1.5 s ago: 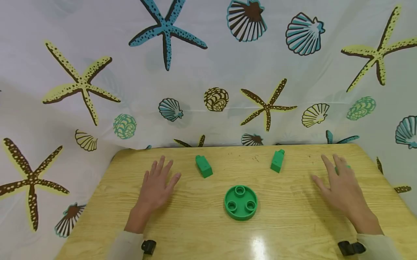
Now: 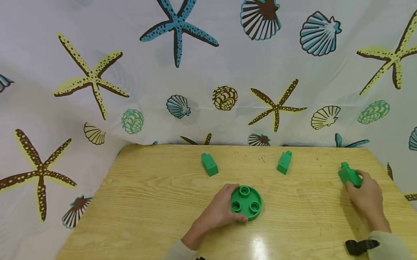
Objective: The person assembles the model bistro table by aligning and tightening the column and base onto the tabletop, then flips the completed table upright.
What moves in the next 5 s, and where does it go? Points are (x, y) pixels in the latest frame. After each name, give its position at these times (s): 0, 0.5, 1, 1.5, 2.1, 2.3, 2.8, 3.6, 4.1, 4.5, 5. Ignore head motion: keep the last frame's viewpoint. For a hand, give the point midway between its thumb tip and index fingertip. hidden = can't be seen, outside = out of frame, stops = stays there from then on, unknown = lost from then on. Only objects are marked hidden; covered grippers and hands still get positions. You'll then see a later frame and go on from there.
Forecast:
round green tabletop with three sockets: (246, 203) (228, 196) stops
green square table leg: (350, 176) (337, 176) (320, 171) (301, 167) (277, 168) (269, 174) (256, 183) (248, 189) (247, 191) (246, 192) (244, 193)
left hand: (229, 193) (215, 187) stops
right hand: (328, 170) (316, 166) (302, 166) (286, 163) (265, 160) (257, 165) (244, 174) (237, 178) (234, 181) (234, 182) (231, 184)

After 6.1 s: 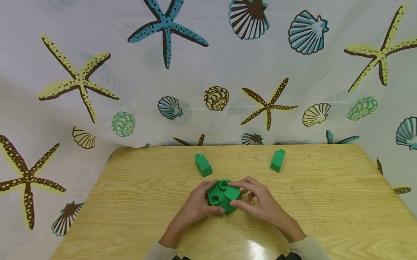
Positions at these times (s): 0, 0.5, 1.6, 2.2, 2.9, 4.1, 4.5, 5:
right hand: (217, 186) (219, 183) (223, 180) (227, 184) (223, 188) (239, 173) (258, 157) (257, 154)

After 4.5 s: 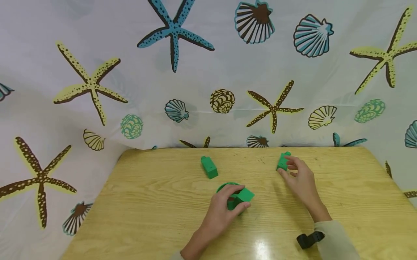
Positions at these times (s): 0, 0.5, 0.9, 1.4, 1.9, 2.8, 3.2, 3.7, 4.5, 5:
green square table leg: (242, 197) (239, 200) (228, 196) (226, 195) (223, 192) stops
green square table leg: (283, 161) (284, 162) (285, 165) (286, 173) (284, 174) (262, 182) (254, 187) (251, 189) (249, 192) (248, 192)
left hand: (233, 188) (226, 190) (218, 186) (218, 186) (214, 182) stops
right hand: (263, 159) (263, 156) (265, 159) (263, 165) (264, 167) (248, 174) (241, 177) (237, 180) (233, 183) (233, 184)

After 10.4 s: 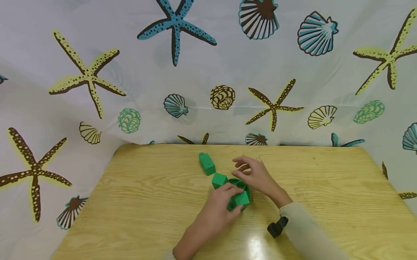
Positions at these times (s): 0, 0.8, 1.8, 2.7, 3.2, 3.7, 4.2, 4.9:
round green tabletop with three sockets: (237, 193) (227, 200) (233, 195) stops
green square table leg: (220, 182) (216, 182) (224, 175) (231, 175) stops
green square table leg: (240, 200) (221, 206) (226, 198) (222, 194) (220, 192) stops
green square table leg: (207, 163) (207, 162) (250, 168) (259, 178) (255, 182) (248, 187) (247, 190) (247, 190)
left hand: (230, 192) (208, 197) (215, 190) (212, 185) (211, 181) stops
right hand: (220, 162) (197, 162) (235, 157) (244, 167) (242, 172) (235, 176) (231, 180) (233, 181)

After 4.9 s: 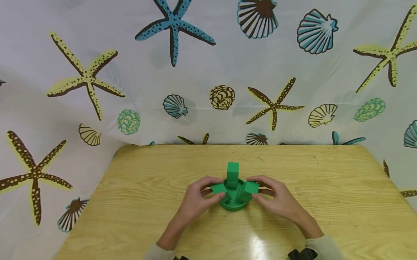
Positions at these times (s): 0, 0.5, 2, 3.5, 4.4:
right hand: (234, 181) (234, 183) (233, 186) (229, 180) (225, 178)

